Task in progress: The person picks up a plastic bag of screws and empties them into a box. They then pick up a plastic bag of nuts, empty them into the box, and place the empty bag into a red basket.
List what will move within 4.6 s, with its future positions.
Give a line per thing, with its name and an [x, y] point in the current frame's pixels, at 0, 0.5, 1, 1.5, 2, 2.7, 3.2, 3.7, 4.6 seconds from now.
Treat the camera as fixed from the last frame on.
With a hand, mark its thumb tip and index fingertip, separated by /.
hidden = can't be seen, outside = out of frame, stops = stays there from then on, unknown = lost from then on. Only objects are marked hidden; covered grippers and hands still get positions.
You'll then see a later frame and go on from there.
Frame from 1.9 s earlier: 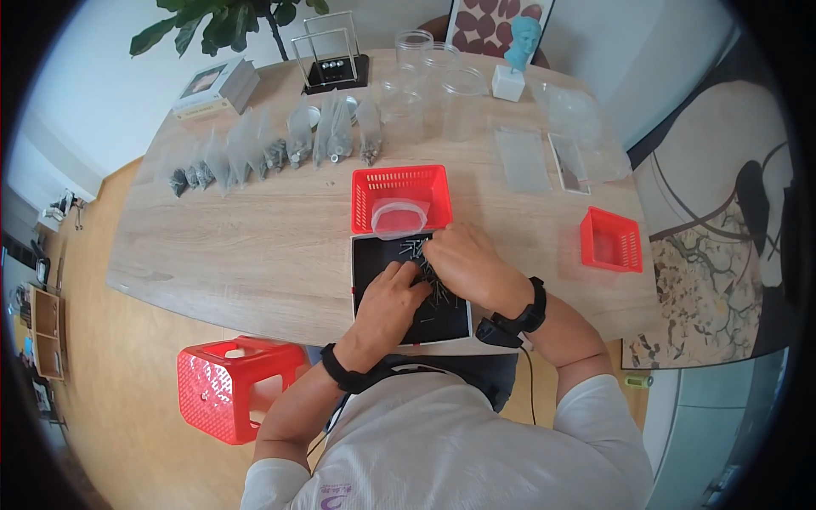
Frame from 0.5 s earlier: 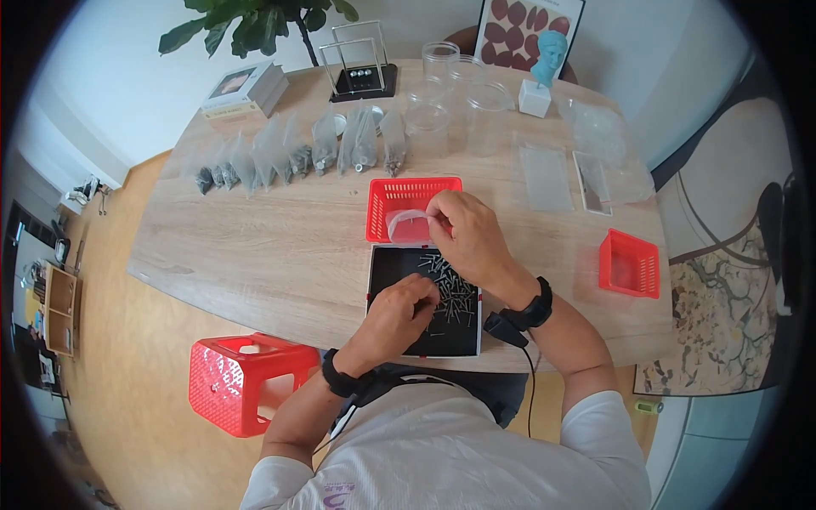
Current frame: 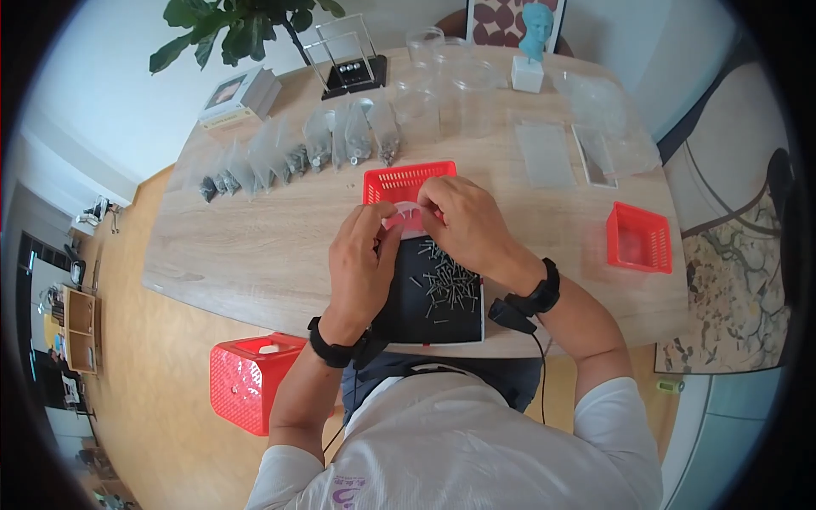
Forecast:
small metal screw: hidden hidden hidden hidden hidden [426, 297] [418, 246] hidden hidden
left hand: [396, 226]/[395, 214] [413, 288]/[421, 281] [397, 253]/[402, 240] [400, 281]/[408, 272] [399, 285]/[407, 282] [379, 225]/[384, 206] [405, 291]/[420, 281] [409, 293]/[416, 288] [404, 280]/[421, 263]
right hand: [427, 210]/[432, 206] [425, 211]/[431, 208] [426, 212]/[430, 208] [428, 224]/[436, 217] [442, 295]/[437, 291] [435, 303]/[440, 299] [423, 257]/[426, 251] [441, 270]/[444, 253] [447, 299]/[448, 295]

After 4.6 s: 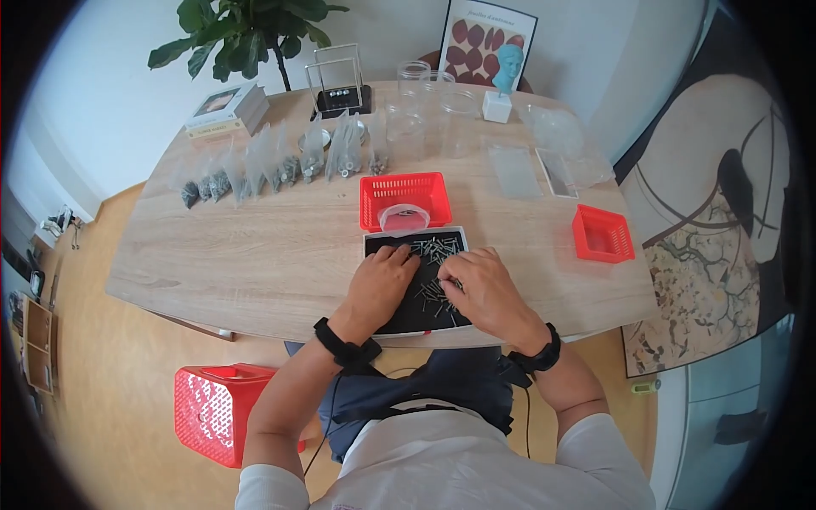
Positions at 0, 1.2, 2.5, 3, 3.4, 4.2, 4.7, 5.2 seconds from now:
left hand: [399, 277]/[414, 261] [408, 280]/[426, 268] [408, 299]/[419, 294] [409, 289]/[415, 285] [397, 218]/[399, 212] [413, 311]/[415, 301] [406, 296]/[410, 288] [399, 205]/[401, 199]
right hand: [446, 285]/[448, 280] [423, 216]/[426, 207] [440, 270]/[442, 265] [422, 214]/[424, 206] [418, 309]/[423, 297] [435, 266]/[440, 260] [430, 230]/[432, 219] [435, 308]/[437, 300]

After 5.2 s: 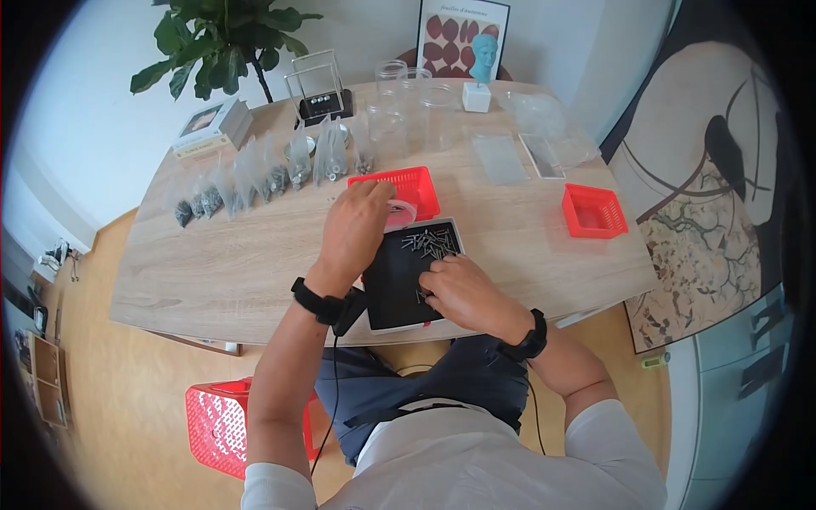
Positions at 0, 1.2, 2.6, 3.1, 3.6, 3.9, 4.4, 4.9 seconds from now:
left hand: [386, 201]/[387, 195] [414, 298]/[418, 295] [424, 264]/[444, 246] [413, 271]/[427, 259] [399, 277]/[404, 271] [402, 277]/[405, 268] [398, 268]/[398, 256] [371, 245]/[368, 227]
right hand: [432, 299]/[433, 291] [411, 211]/[412, 204] [444, 295]/[442, 291] [445, 279]/[448, 281] [438, 270]/[435, 264] [401, 208]/[402, 199] [415, 263]/[423, 256] [413, 232]/[422, 232]

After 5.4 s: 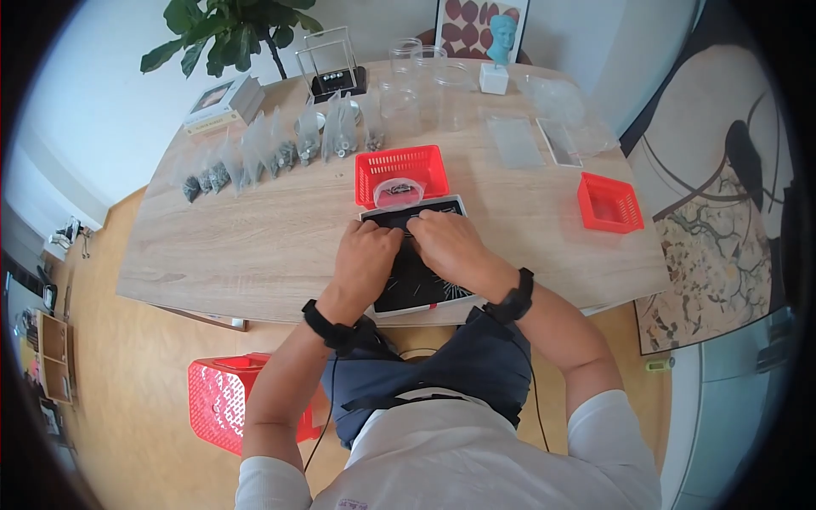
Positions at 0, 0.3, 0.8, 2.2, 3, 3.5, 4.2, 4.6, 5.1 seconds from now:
small metal screw: hidden hidden hidden [401, 244] [416, 218] hidden hidden hidden hidden
left hand: [387, 249]/[393, 245] [387, 249]/[394, 245] [385, 196]/[385, 186] [399, 236]/[387, 234] [389, 271]/[392, 263] [393, 279]/[401, 278] [416, 292]/[424, 279] [407, 268]/[413, 266] [399, 262]/[402, 257]
right hand: [417, 239]/[420, 236] [415, 239]/[419, 235] [418, 254]/[431, 250] [396, 255]/[407, 257] [421, 229]/[435, 227] [435, 228]/[442, 225] [442, 246]/[443, 245] [440, 248]/[443, 248] [431, 248]/[435, 244]

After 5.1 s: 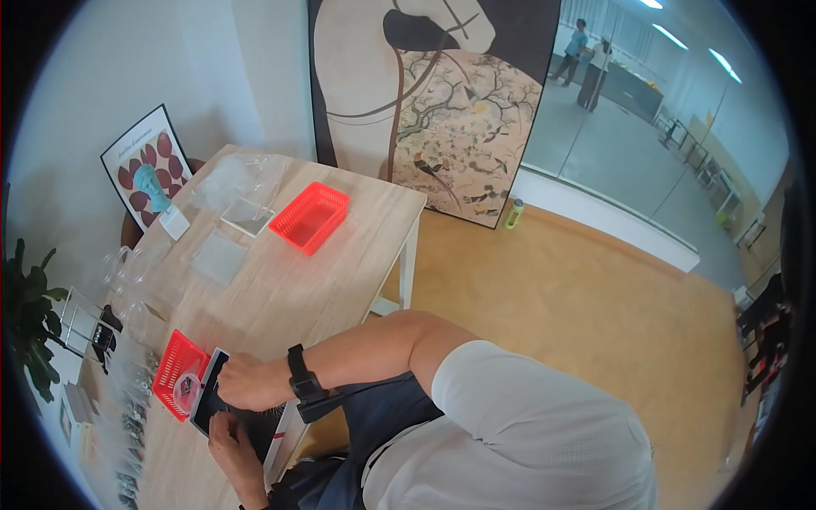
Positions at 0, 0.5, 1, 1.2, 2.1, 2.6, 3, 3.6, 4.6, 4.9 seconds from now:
small metal screw: hidden hidden [225, 395] [214, 392] [190, 386] [209, 388] hidden hidden hidden hidden
left hand: [238, 428]/[234, 425] [227, 429]/[222, 427] [172, 395]/[163, 391] [187, 413]/[179, 407] [223, 420]/[224, 412] [226, 420]/[225, 415] [177, 397]/[170, 393] [247, 419]/[229, 403] [262, 404]/[250, 389] [235, 416]/[232, 408]
right hand: [244, 396]/[244, 390] [239, 399]/[234, 399] [223, 389]/[223, 384] [209, 385]/[211, 382] [187, 385]/[191, 382] [192, 376]/[194, 372] [232, 372]/[230, 372] [228, 361]/[227, 348] [245, 368]/[249, 361] [248, 379]/[241, 364]

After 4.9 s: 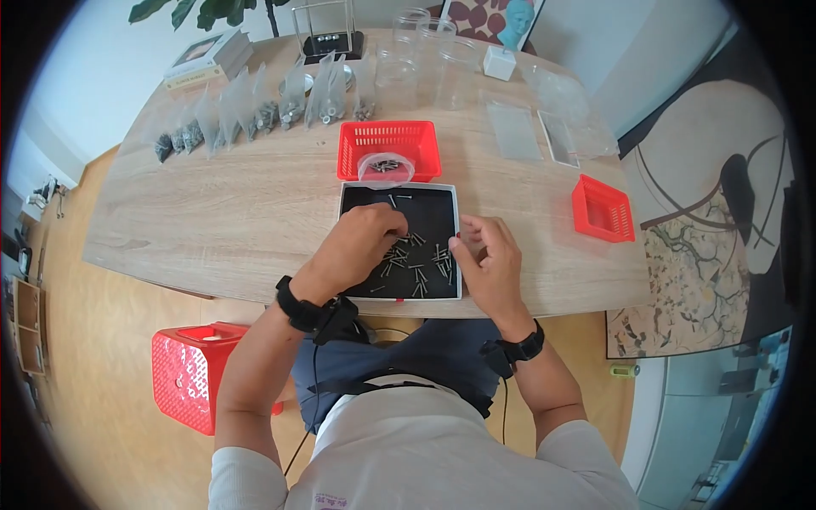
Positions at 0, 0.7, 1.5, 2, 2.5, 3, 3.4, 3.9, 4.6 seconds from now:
left hand: [393, 238]/[400, 230] [391, 229]/[395, 219] [385, 219]/[384, 209] [377, 157]/[374, 146] [376, 227]/[392, 218] [376, 231]/[389, 225] [386, 226]/[390, 218] [352, 134]/[361, 122] [361, 159]/[362, 157]
right hand: [454, 239]/[463, 222] [427, 246]/[424, 243] [403, 168]/[403, 159] [409, 217]/[405, 211] [411, 218]/[413, 220] [413, 197]/[414, 190] [409, 145]/[416, 142] [419, 216]/[426, 207] [421, 243]/[421, 236]

